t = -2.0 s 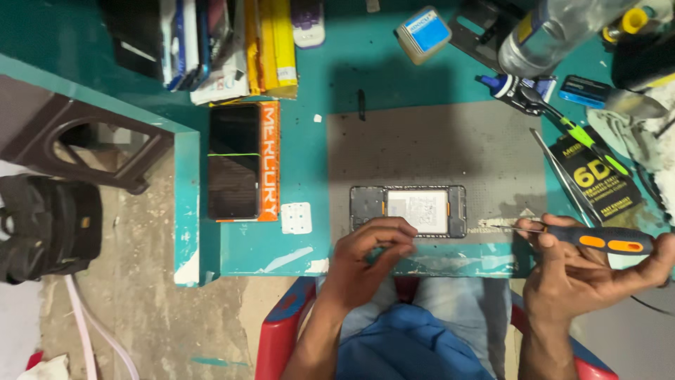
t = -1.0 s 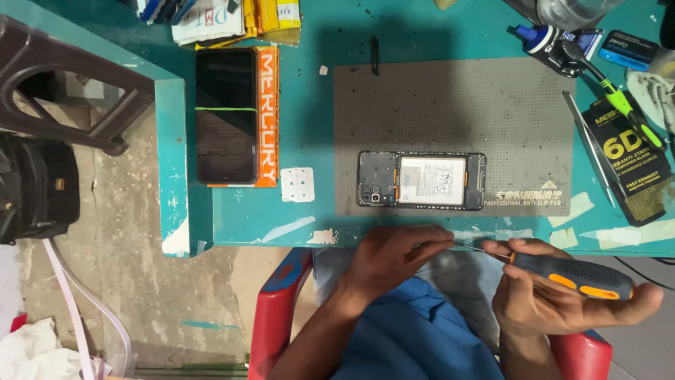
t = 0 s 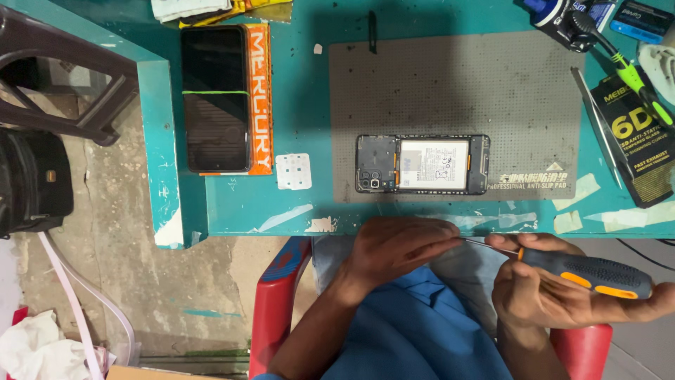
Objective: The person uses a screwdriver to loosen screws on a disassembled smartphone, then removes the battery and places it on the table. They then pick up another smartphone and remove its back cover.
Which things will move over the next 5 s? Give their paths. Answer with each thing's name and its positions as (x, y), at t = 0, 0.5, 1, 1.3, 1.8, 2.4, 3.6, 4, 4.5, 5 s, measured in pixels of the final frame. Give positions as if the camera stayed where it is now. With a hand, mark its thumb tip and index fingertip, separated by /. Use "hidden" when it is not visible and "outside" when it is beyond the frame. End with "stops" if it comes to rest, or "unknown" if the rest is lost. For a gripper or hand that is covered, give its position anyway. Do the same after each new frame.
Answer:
black and orange screwdriver: (565, 269) (566, 275) (554, 270) (549, 268) (552, 223) (529, 214) (560, 203) (573, 195) (593, 193) (595, 196)
left hand: (458, 248)/(446, 231) (455, 245)/(446, 230) (449, 240)/(448, 229) (457, 241)/(466, 230) (433, 208)/(487, 164) (431, 203)/(472, 145) (443, 188)/(468, 156) (469, 190)/(488, 149) (465, 187)/(482, 141) (457, 195)/(429, 133)
right hand: (526, 256)/(653, 294) (525, 258)/(652, 305) (514, 256)/(638, 296) (516, 258)/(620, 281) (524, 215)/(624, 240) (513, 206)/(590, 221) (531, 198)/(640, 210) (540, 194)/(656, 201) (553, 191)/(674, 199) (557, 195)/outside

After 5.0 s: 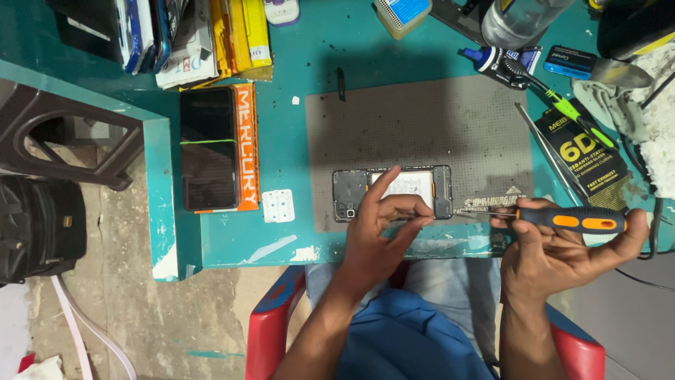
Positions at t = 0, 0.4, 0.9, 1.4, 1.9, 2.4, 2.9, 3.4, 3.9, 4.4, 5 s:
black and orange screwdriver: (556, 218) (548, 247) (532, 269) (536, 272) (543, 275) (545, 287) (516, 295) (519, 288) (513, 267) (503, 241) (494, 235)
left hand: (426, 222)/(396, 168) (436, 235)/(419, 182) (440, 243)/(413, 189) (438, 242)/(396, 181) (438, 243)/(397, 181) (423, 235)/(397, 171) (412, 223)/(395, 163) (413, 222)/(395, 161) (413, 223)/(396, 163) (435, 226)/(424, 187) (411, 235)/(419, 182)
right hand: (522, 219)/(630, 220) (514, 239)/(628, 254) (501, 252)/(605, 290) (504, 252)/(610, 291) (507, 256)/(619, 294) (507, 271)/(632, 321) (491, 302)/(612, 342) (483, 277)/(606, 334) (479, 253)/(591, 290) (485, 233)/(566, 247) (480, 229)/(549, 236)

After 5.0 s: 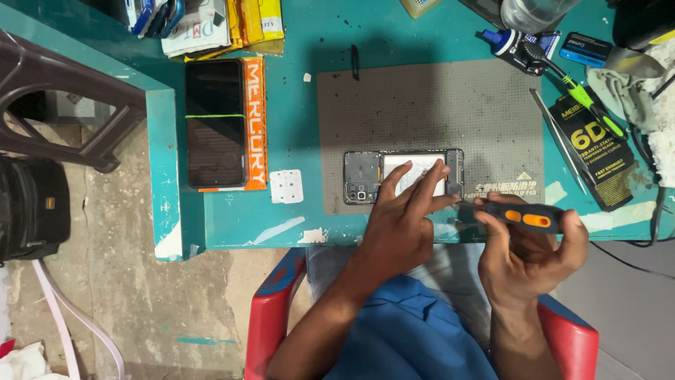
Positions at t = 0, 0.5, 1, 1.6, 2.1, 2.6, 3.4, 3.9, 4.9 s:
black and orange screwdriver: (509, 214) (502, 210) (491, 211) (486, 204) (487, 205) (489, 202) (481, 201) stops
left hand: (423, 215)/(437, 159) (422, 212)/(428, 157) (403, 206)/(416, 157) (403, 207)/(420, 164) stops
right hand: (492, 210)/(570, 213) (486, 208)/(557, 200) (475, 212)/(537, 211) (462, 215)/(534, 197) (487, 212)/(525, 192) (468, 221)/(528, 193) (481, 207)/(512, 181) (457, 215)/(514, 188) (463, 215)/(509, 190)

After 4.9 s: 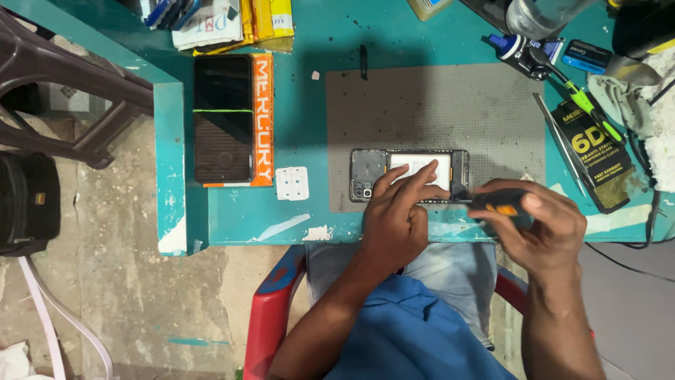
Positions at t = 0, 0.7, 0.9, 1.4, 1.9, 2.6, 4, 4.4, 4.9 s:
black and orange screwdriver: (489, 203) (486, 208) (491, 205) (495, 201) (488, 209) (477, 209) (485, 199) stops
right hand: (471, 215)/(522, 189) (478, 220)/(525, 193) (460, 221)/(534, 194) (462, 214)/(536, 188) (484, 210)/(525, 202) (477, 206)/(498, 205) (458, 211)/(523, 191) (464, 224)/(518, 196) (473, 209)/(527, 191)

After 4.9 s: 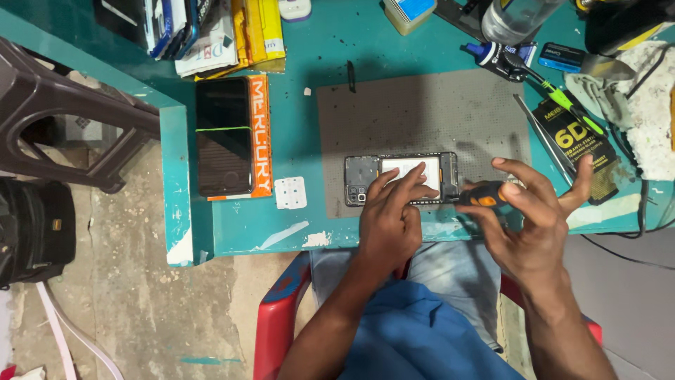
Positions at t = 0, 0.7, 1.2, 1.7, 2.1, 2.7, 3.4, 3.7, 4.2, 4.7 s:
black and orange screwdriver: (475, 196) (548, 166) (500, 125) (506, 127) stops
smartphone with exposed battery: (401, 179) (401, 179) (401, 179) (411, 177) (427, 174) (409, 179) (414, 186) (418, 189) (424, 191) (425, 194)
left hand: (407, 205)/(422, 165) (407, 204)/(424, 166) (407, 203)/(425, 165) (371, 202)/(373, 179) (362, 196)/(344, 165) (418, 191)/(428, 180) (427, 200)/(433, 190) (430, 207)/(439, 198) (438, 208)/(447, 203) (438, 211)/(445, 210)
right hand: (465, 202)/(507, 178) (516, 179)/(609, 153) (481, 141)/(496, 103) (430, 216)/(456, 130) (437, 209)/(505, 149) (486, 191)/(483, 156) (475, 198)/(470, 190) (473, 198)/(470, 195) (478, 197)/(472, 198) (471, 195)/(471, 199)

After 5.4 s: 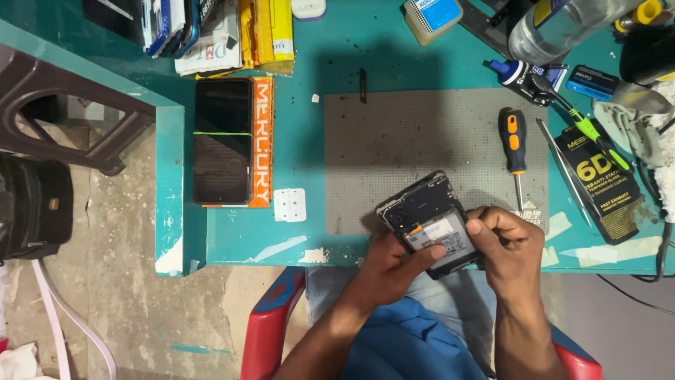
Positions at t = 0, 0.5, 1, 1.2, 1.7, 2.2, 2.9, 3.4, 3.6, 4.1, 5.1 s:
smartphone with exposed battery: (431, 224) (431, 225) (434, 229) (434, 229) (434, 228) (434, 227) (432, 234) (415, 242) (420, 250) stops
left hand: (440, 251)/(447, 238) (440, 252)/(446, 234) (444, 255)/(450, 241) (443, 255)/(449, 242) (439, 248)/(447, 234) (441, 248)/(448, 234) (439, 254)/(449, 236) (419, 268)/(428, 250) (419, 278)/(420, 273) (415, 277)/(420, 261) (413, 277)/(422, 260)
right hand: (471, 223)/(477, 241) (468, 220)/(470, 212) (469, 217)/(466, 215) (470, 215)/(468, 214) (466, 224)/(460, 210) (465, 215)/(461, 212) (467, 209)/(454, 216) (446, 236)/(440, 220) (453, 245)/(445, 230) (454, 243)/(441, 233) (455, 248)/(442, 237)

